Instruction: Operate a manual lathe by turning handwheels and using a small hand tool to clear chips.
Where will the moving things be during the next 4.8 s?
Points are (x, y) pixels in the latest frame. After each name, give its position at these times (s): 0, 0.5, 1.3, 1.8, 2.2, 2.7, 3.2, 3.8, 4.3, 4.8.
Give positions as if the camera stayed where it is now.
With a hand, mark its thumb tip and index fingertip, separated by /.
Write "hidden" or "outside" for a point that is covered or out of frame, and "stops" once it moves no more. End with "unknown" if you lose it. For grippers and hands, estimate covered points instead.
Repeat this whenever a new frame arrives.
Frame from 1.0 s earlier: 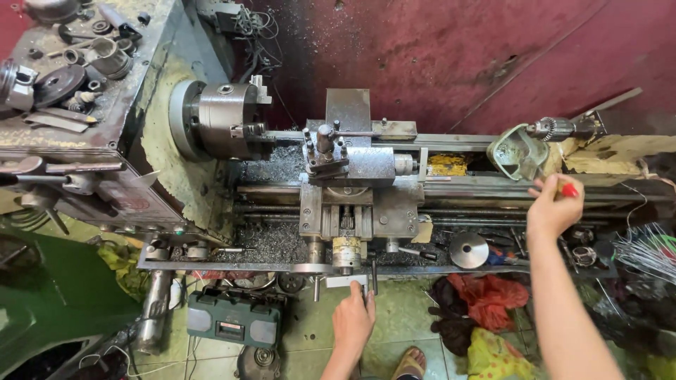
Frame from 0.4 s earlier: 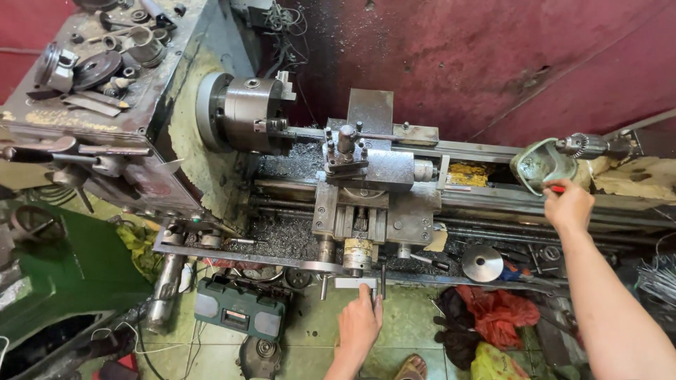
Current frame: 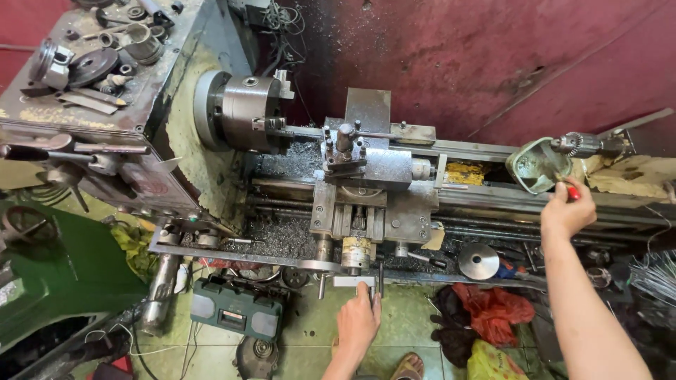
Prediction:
small brush with red handle: (562, 183) (494, 202) (388, 205) (387, 202) (372, 209) (370, 210) (372, 211) (376, 209) (374, 214) (377, 209)
right hand: (561, 185)/(567, 176) (509, 206)/(507, 204) (390, 198)/(393, 202) (390, 192)/(391, 202) (371, 201)/(374, 207) (367, 201)/(371, 213) (368, 205)/(369, 209) (371, 204)/(372, 210) (371, 208)/(376, 222) (375, 204)/(379, 218)

